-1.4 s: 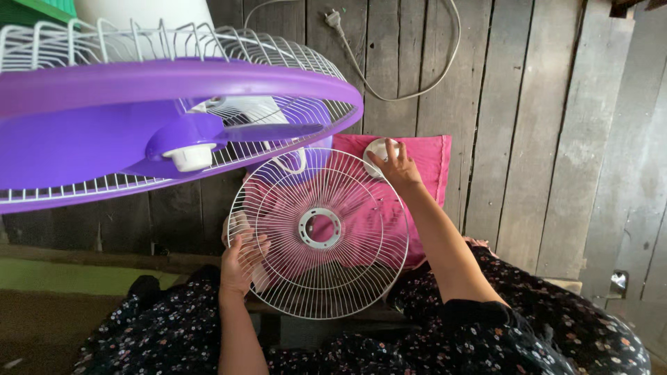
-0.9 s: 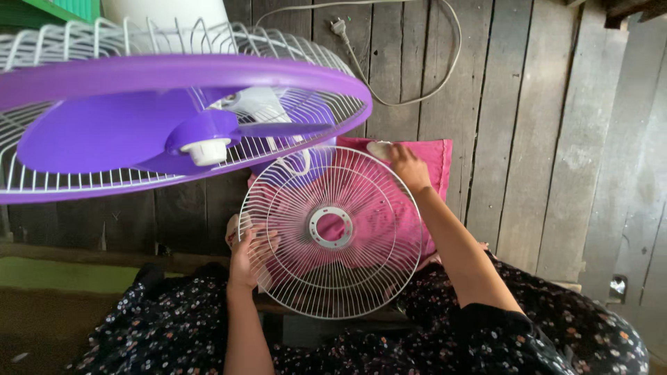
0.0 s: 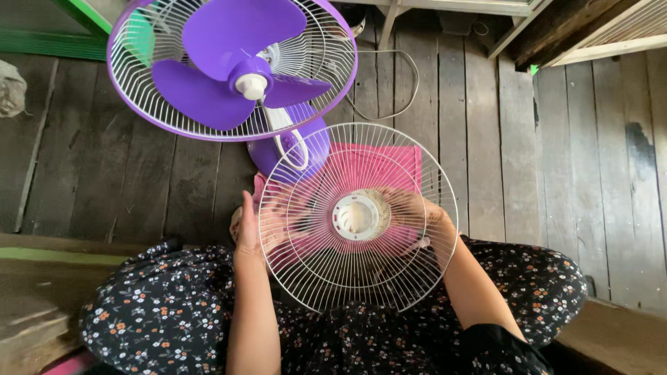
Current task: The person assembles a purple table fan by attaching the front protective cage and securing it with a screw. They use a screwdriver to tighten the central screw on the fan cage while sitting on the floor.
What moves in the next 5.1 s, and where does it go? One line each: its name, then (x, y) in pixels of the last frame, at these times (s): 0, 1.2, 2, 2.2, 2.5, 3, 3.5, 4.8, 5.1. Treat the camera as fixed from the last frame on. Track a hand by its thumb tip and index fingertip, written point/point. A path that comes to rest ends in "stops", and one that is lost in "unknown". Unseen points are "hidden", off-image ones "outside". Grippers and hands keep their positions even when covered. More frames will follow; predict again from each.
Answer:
white wire fan grille: (357, 217) (356, 201) (333, 207) stops
round white center cap: (366, 214) (367, 195) (338, 201) (337, 200) hidden hidden hidden hidden hidden
left hand: (251, 190)/(291, 188) (321, 186)/(354, 181) (313, 192)/(339, 186) (312, 193)/(337, 187) unknown
right hand: (386, 197)/(372, 191) (444, 160)/(422, 158) (423, 169)/(411, 160) (421, 168)/(410, 159) (422, 166)/(409, 157) (422, 159)/(408, 150) (426, 159)/(414, 150) stops

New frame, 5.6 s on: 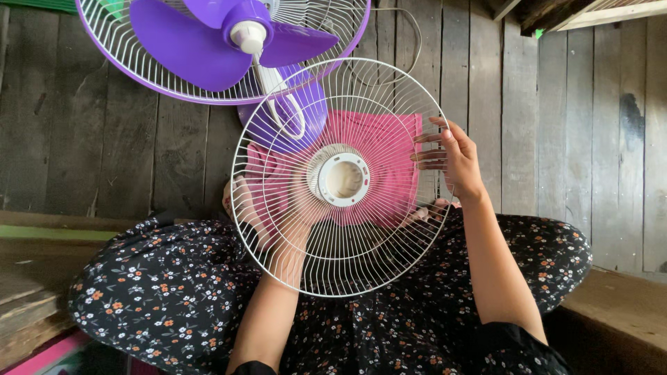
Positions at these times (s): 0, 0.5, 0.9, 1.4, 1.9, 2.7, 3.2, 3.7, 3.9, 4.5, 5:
right hand: (445, 129)/(430, 121) (443, 128)/(428, 118) (443, 131)/(428, 121) (445, 132)/(432, 121) (445, 132)/(430, 122) (443, 129)/(429, 120) (443, 127)/(428, 118) (442, 127)/(427, 118) (442, 126)/(427, 117) (440, 123)/(426, 114) (455, 118)/(420, 122)

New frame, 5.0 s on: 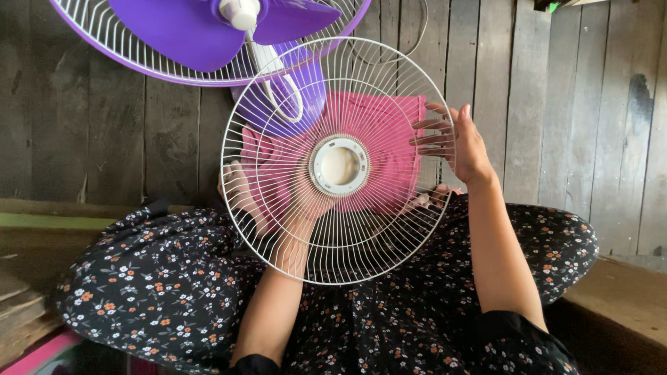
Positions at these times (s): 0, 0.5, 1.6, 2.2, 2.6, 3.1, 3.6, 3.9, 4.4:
white wire fan grille: (338, 162) (322, 159) (318, 160) (331, 170) (336, 171) (339, 169) (346, 168) stops
round white center cap: (339, 165) (326, 159) (321, 159) (332, 167) (334, 170) (336, 170) (341, 169) stops
left hand: (310, 150)/(343, 142) (293, 148)/(323, 137) (294, 150)/(324, 139) (306, 155)/(335, 146) (308, 155)/(336, 146) (311, 151)/(339, 143) (317, 154)/(343, 147) (320, 157)/(342, 146) (332, 169)/(343, 150)
right hand: (466, 105)/(427, 107) (381, 173)/(377, 168) (406, 141)/(401, 140) (397, 131)/(397, 112) (355, 153)/(349, 129) (356, 154)/(352, 131) (355, 153)/(349, 141) (355, 153)/(348, 143) (355, 156)/(338, 146)

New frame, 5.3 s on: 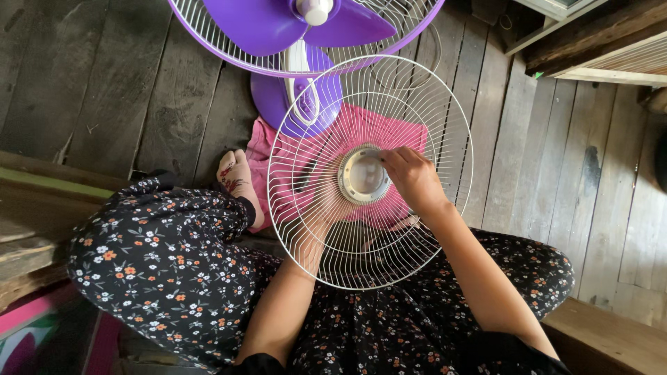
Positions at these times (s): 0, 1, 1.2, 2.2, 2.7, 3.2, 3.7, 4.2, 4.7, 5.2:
white wire fan grille: (369, 173) (366, 174) (365, 176) (338, 158) (337, 163) (346, 169) (345, 179) (350, 178) stops
round white center cap: (365, 174) (363, 175) (363, 175) (341, 158) (340, 162) (348, 169) (345, 178) (349, 178) stops
black-handled screwdriver: (306, 174) (306, 174) (306, 174) hidden hidden (394, 185) (571, 143) (473, 139) (494, 140) (492, 175)
left hand: (345, 163)/(368, 157) (334, 158)/(366, 157) (324, 156)/(361, 157) (299, 140)/(346, 141) (302, 141)/(345, 142) (311, 154)/(350, 153) (312, 162)/(349, 160) (322, 166)/(356, 162) (325, 166)/(357, 160) (326, 163)/(358, 157)
right hand: (384, 163)/(385, 157) (381, 163)/(386, 162) (399, 160)/(400, 145) (357, 167)/(356, 170) (365, 168)/(364, 168) (414, 180)/(411, 177) (603, 172)/(610, 159) (489, 169)/(488, 160) (509, 166)/(508, 158) (522, 193)/(537, 172)

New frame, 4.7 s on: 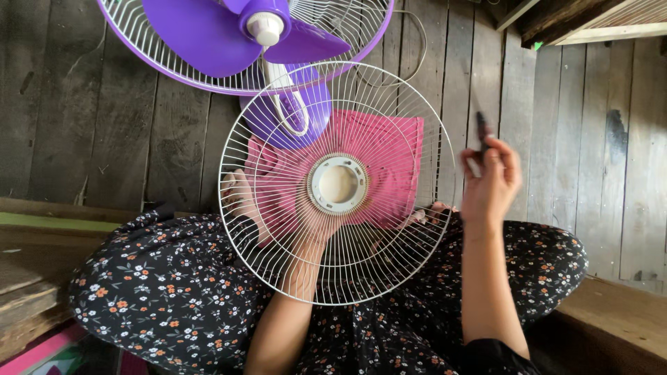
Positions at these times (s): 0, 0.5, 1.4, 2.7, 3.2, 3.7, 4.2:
white wire fan grille: (337, 183) (339, 180) (344, 179) (347, 177) stops
black-handled screwdriver: (480, 123) (472, 161) (400, 155) (390, 156) (393, 158) (397, 164) (402, 170)
left hand: (310, 174)/(341, 164) (310, 171)/(341, 160) (316, 168)/(345, 159) (320, 167)/(349, 159) (325, 168)/(352, 161) stops
right hand: (493, 149)/(491, 141) (500, 178)/(512, 154) (418, 162)/(418, 144) (413, 165)/(411, 147) (412, 176)/(415, 151) (426, 184)/(423, 153) (438, 194)/(443, 168)

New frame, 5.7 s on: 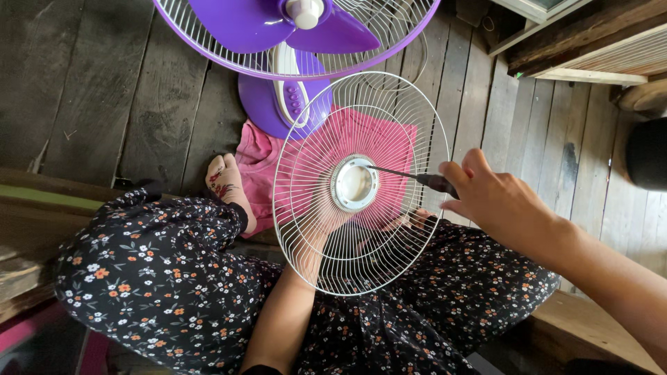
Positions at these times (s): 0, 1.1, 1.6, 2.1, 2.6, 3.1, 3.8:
right hand: (448, 200)/(451, 174) (452, 199)/(446, 181) (445, 210)/(438, 184) (450, 206)/(446, 187) (447, 204)/(442, 183) (442, 203)/(446, 186) (437, 209)/(448, 189)

